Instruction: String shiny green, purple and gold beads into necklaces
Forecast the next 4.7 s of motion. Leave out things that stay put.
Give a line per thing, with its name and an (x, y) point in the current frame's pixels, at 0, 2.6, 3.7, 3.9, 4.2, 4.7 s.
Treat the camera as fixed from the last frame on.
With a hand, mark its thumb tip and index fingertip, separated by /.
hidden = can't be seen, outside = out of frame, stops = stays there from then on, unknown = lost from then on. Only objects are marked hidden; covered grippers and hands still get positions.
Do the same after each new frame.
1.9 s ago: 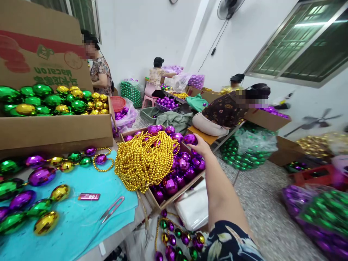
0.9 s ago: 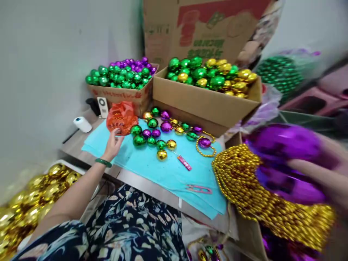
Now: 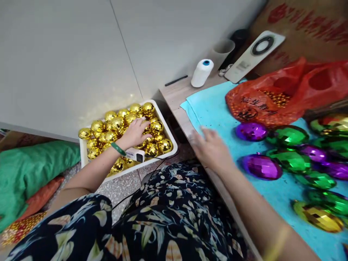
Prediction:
left hand: (152, 136)/(152, 123) (292, 182)/(306, 154) (323, 64)/(305, 64) (338, 150)/(316, 148) outside outside
right hand: (193, 145)/(191, 132) outside unknown

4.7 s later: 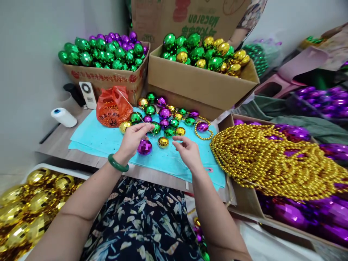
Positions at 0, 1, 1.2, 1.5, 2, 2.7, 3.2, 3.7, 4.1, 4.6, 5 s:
long needle with white thread: (170, 138) (181, 132) (186, 137) (183, 144) (165, 144) (167, 145) (166, 145) (167, 145) (184, 147) (190, 146) (178, 141)
purple faceted oval bead: (148, 120) (148, 120) (148, 120) (148, 120) (148, 120) (148, 120) (148, 120) (148, 120) (148, 120) (153, 117) (160, 114)
small gold spacer bead: hidden hidden hidden hidden (148, 126) (150, 126) (150, 125) (152, 128) (187, 153) (194, 152) (187, 154)
left hand: (151, 125)/(154, 126) (119, 107)/(119, 106) unknown
right hand: (172, 141)/(172, 139) (184, 143)/(183, 144) (189, 145)/(188, 146) (187, 150)/(184, 152) (179, 160)/(176, 159) (181, 160)/(178, 160) (182, 160)/(178, 160) (181, 160)/(177, 160) (190, 155)/(187, 157) (195, 154)/(192, 156) (190, 156)/(186, 158)

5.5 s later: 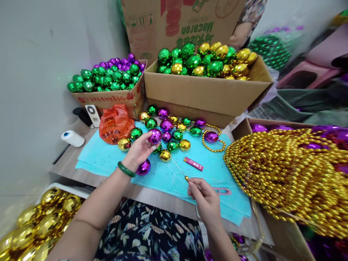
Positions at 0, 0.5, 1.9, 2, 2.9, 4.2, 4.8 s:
long needle with white thread: (174, 161) (180, 163) (184, 171) (186, 172) (200, 160) (171, 160) (172, 159)
purple faceted oval bead: (155, 136) (154, 138) (173, 157) (176, 160) (202, 163) (177, 165) (178, 167)
small gold spacer bead: (186, 178) (193, 179) (192, 179) (193, 181) (207, 174) (186, 175) (187, 177)
small gold spacer bead: hidden hidden hidden hidden hidden (144, 133) (154, 139)
left hand: (152, 133)/(152, 133) (155, 140)/(153, 133) (179, 172)/(172, 146) (181, 174)/(175, 149) (120, 123)/(120, 124) (141, 131)/(141, 127) (152, 139)/(153, 131)
right hand: (190, 182)/(188, 183) (197, 183)/(194, 184) (194, 181)/(193, 182) (195, 181)/(193, 183) (208, 177)/(209, 176) (188, 177)/(187, 178) (189, 178)/(188, 180)

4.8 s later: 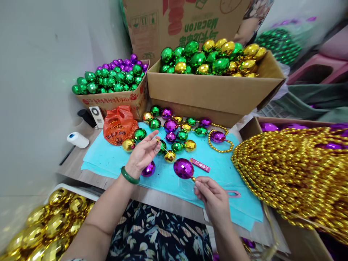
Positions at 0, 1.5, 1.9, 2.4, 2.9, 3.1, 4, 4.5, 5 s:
long needle with white thread: (177, 161) (190, 160) (203, 156) (213, 154) (197, 157) (189, 159) (188, 168) (188, 167) (185, 166)
purple faceted oval bead: (184, 169) (192, 183) stops
green faceted oval bead: (177, 146) (177, 146) (177, 146) (176, 141) (175, 134) (165, 137) (170, 147) (172, 152) (166, 151)
small gold spacer bead: (158, 141) hidden hidden (203, 186) (203, 186) (203, 186) (203, 186) (203, 186) hidden
left hand: (157, 141)/(157, 132) (190, 148)/(188, 150) (170, 130)/(172, 129) (185, 153)/(182, 144) (179, 139)/(175, 127) (168, 141)/(164, 129) (172, 154)/(167, 139) (179, 165)/(169, 138) (173, 163)/(165, 141)
right hand: (196, 181)/(195, 182) (194, 170)/(192, 168) (207, 170)/(205, 168) (217, 175)/(215, 174) (213, 180)/(210, 179) (208, 183)/(205, 182) (201, 183)/(199, 184) (199, 179)/(198, 180) (195, 177)/(194, 177)

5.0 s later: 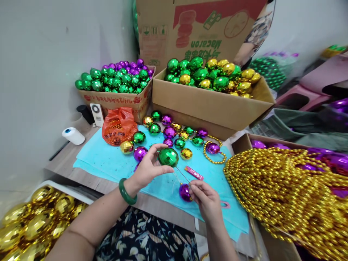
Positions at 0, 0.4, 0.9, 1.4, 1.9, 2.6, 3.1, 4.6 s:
long needle with white thread: (182, 173) (180, 173) (179, 175) (180, 176) (178, 176) (176, 176) (175, 179) (168, 172)
green faceted oval bead: (168, 157) (165, 158) (162, 163) (161, 164) (158, 163) (154, 165) (152, 171) (148, 154)
left hand: (174, 170)/(166, 147) (173, 173)/(164, 149) (163, 174)/(165, 150) (161, 171)/(164, 150) (160, 168)/(162, 149) (156, 174)/(162, 150) (152, 181)/(161, 154) (147, 147)/(149, 144)
right hand: (191, 185)/(190, 185) (188, 183)/(187, 184) (185, 183)/(184, 184) (185, 184)/(185, 185) (184, 184)/(184, 185) (180, 183)/(181, 184) (178, 184)/(178, 186) (179, 185)/(177, 185)

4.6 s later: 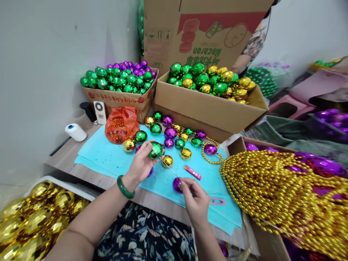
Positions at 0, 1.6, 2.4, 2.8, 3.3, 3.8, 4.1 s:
long needle with white thread: (170, 169) (165, 176) (167, 160) (175, 159) (166, 161) (174, 167) (175, 168)
green faceted oval bead: (156, 150) (151, 165) (173, 167) (182, 166) (176, 176) (185, 181) (185, 182)
small gold spacer bead: hidden hidden hidden hidden (157, 148) (165, 150) (167, 151)
left hand: (154, 144)/(155, 141) (154, 177)/(157, 150) (128, 125)/(127, 124) (124, 123)/(123, 123) (157, 145)/(156, 143) (164, 149)/(165, 147) (167, 150)/(166, 144)
right hand: (181, 181)/(179, 181) (169, 184)/(168, 185) (178, 174)/(178, 178) (188, 172)/(188, 176) (186, 184)/(184, 188) (195, 193)/(192, 194) (195, 193)/(192, 193)

